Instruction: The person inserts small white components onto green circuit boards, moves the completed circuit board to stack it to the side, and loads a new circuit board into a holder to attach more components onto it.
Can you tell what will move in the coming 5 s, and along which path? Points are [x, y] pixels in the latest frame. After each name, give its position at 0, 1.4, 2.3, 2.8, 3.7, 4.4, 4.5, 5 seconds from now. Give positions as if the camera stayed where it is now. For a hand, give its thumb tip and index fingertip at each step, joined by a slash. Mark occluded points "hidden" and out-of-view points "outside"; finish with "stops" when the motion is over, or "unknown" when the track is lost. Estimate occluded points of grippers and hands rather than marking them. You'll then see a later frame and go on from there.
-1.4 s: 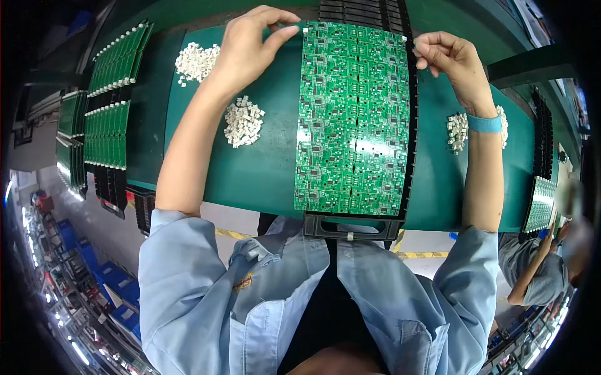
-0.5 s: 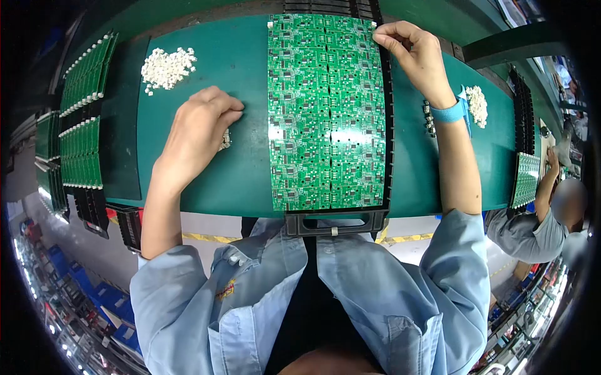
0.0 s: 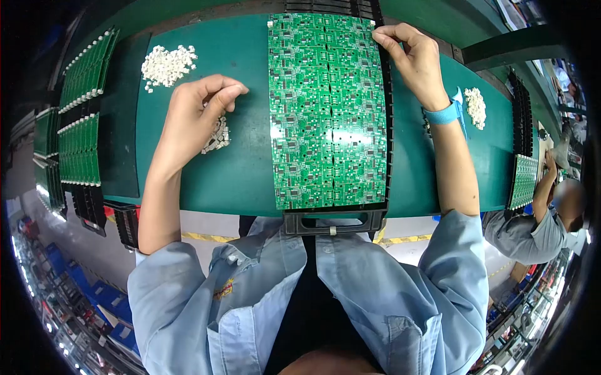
small white connector: hidden [234, 64] [270, 42] stops
small white connector: hidden hidden hidden hidden hidden [436, 89] [437, 82] [402, 51]
left hand: [235, 95]/[240, 95] [229, 59]/[242, 59] [262, 45]/[265, 43] [265, 42]/[265, 40] [273, 130]/[257, 74] [213, 116]/[214, 106] [213, 120]/[216, 111] [226, 128]/[224, 121]
right hand: [379, 39]/[377, 34] [430, 57]/[435, 58] [428, 105]/[434, 103] [434, 109]/[440, 108] [433, 114]/[434, 111] [439, 88]/[434, 81] [439, 81]/[434, 74] [408, 58]/[400, 49]

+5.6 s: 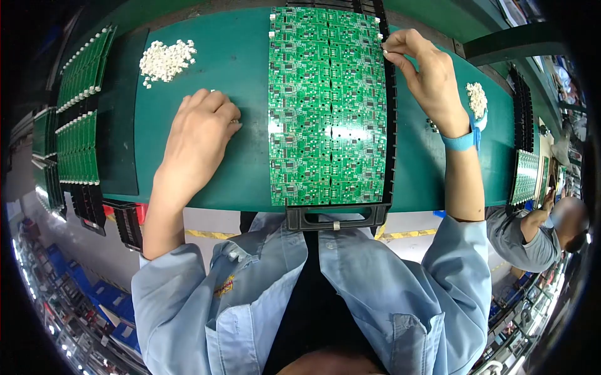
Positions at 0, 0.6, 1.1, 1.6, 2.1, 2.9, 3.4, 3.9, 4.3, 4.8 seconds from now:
left hand: [231, 127]/[231, 119] [234, 123]/[233, 118] [254, 126]/[258, 118] [253, 130]/[258, 124] [265, 121]/[269, 116] [269, 121]/[268, 119] unknown
right hand: [393, 55]/[392, 44] [389, 59]/[386, 52] [391, 60]/[388, 51] [392, 60]/[388, 52] [391, 60]/[388, 51] [396, 60]/[389, 41] [393, 58]/[389, 47] [390, 58]/[385, 48] [390, 59]/[384, 47] [408, 56]/[404, 48]

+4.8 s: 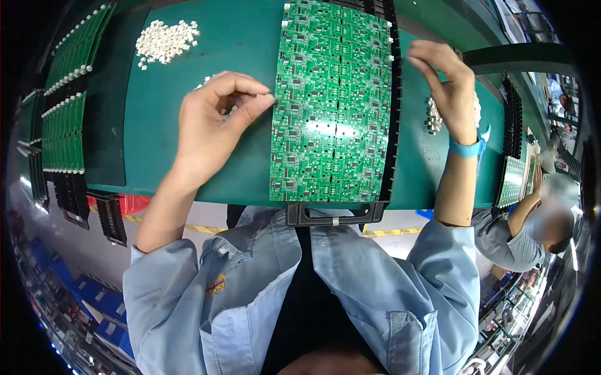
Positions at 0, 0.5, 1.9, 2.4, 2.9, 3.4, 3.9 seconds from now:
small white connector: [267, 96] [263, 61] [289, 44] stops
small white connector: hidden hidden [411, 78] [403, 76] [395, 72] [389, 76] hidden
left hand: [262, 101]/[264, 93] [249, 62]/[255, 54] [266, 40]/[271, 33] [216, 97]/[221, 88] [216, 96]/[222, 88] [218, 95]/[218, 91] [231, 89]/[231, 87]
right hand: [418, 62]/[416, 54] [434, 105]/[435, 102] [417, 84]/[410, 75] [409, 82]/[401, 72] [403, 78]/[399, 65] [400, 82]/[399, 71] [397, 84]/[393, 63]

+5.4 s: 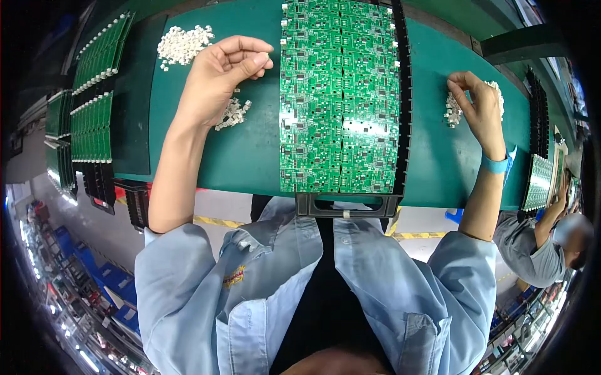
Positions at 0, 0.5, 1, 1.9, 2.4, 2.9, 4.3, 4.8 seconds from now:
small white connector: [267, 56] [281, 59] stops
small white connector: hidden [444, 79] [440, 74] [415, 81] [400, 82] stops
small white connector: hidden hidden hidden hidden [253, 85] [265, 88] [283, 80] [282, 84]
left hand: [266, 61]/[271, 52] [277, 62]/[280, 56] [276, 63]/[278, 57] [245, 97]/[248, 92] [249, 92]/[252, 85] [254, 92]/[257, 86] [269, 86]/[273, 80] [270, 88]/[274, 82]
right hand: [452, 88]/[453, 84] [447, 82]/[444, 81] [441, 78]/[440, 79] [416, 84]/[408, 72] [408, 87]/[410, 78] [407, 90]/[405, 83] [455, 106]/[453, 100] [450, 98]/[447, 91]

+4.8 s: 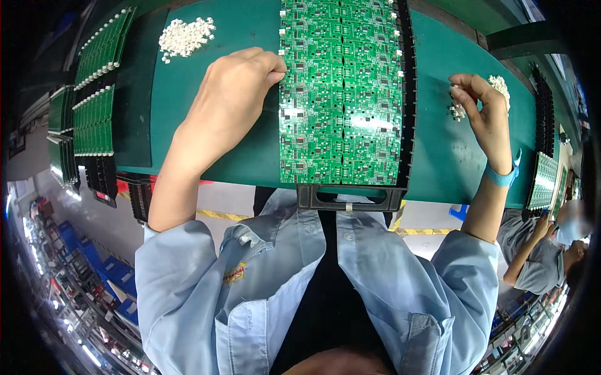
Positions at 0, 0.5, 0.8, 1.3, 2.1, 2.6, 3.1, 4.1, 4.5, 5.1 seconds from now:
small white connector: [454, 87] [441, 79] [432, 79] [418, 84] [397, 97] stops
small white connector: hidden hidden hidden hidden [254, 82] [262, 83] [265, 83] [277, 98] stops
small white connector: hidden hidden hidden hidden hidden hidden hidden hidden [438, 94] [410, 115]
left hand: [270, 77]/[274, 71] [270, 80]/[274, 72] [247, 85]/[254, 71] [242, 97]/[248, 88] [247, 87]/[249, 84] [254, 90]/[256, 89] [263, 92]/[268, 85] [272, 102]/[274, 94] [259, 103]/[261, 93] [242, 98]/[245, 91]
right hand: [456, 91]/[453, 83] [446, 85]/[440, 80] [436, 85]/[428, 78] [420, 92]/[413, 83] [411, 101]/[404, 94] [410, 97]/[407, 95] [458, 106]/[458, 102] [456, 102]/[457, 101] [440, 100]/[439, 96] [416, 120]/[413, 114]

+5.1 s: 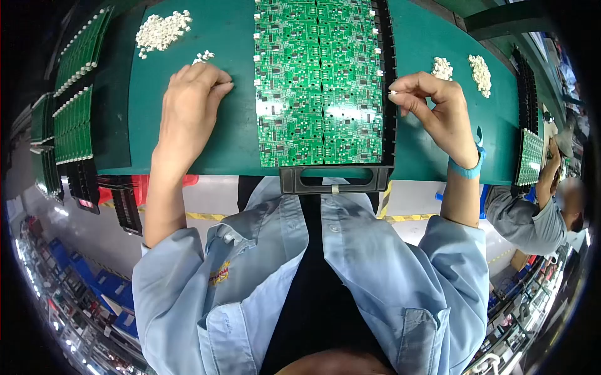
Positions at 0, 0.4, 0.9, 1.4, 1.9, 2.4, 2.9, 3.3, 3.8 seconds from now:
small white connector: [393, 93] [379, 94] stops
small white connector: hidden [230, 76] [234, 78] [243, 90] [256, 103] stops
small white connector: hidden hidden hidden hidden [438, 90] [429, 91] [387, 112] [376, 111] [376, 113]
left hand: [219, 87]/[222, 80] [222, 84]/[224, 76] [227, 86]/[230, 79] [235, 97]/[237, 89] [249, 110]/[252, 102] [220, 95]/[222, 83] [214, 72]/[211, 68] [210, 70]/[205, 68] [206, 63]/[210, 59]
right hand: [398, 99]/[395, 93] [394, 101]/[384, 93] [440, 90]/[437, 80] [440, 101]/[439, 96] [439, 97]/[438, 93] [431, 96]/[428, 87] [394, 119]/[389, 106] [387, 118]/[381, 111] [389, 121]/[383, 113]

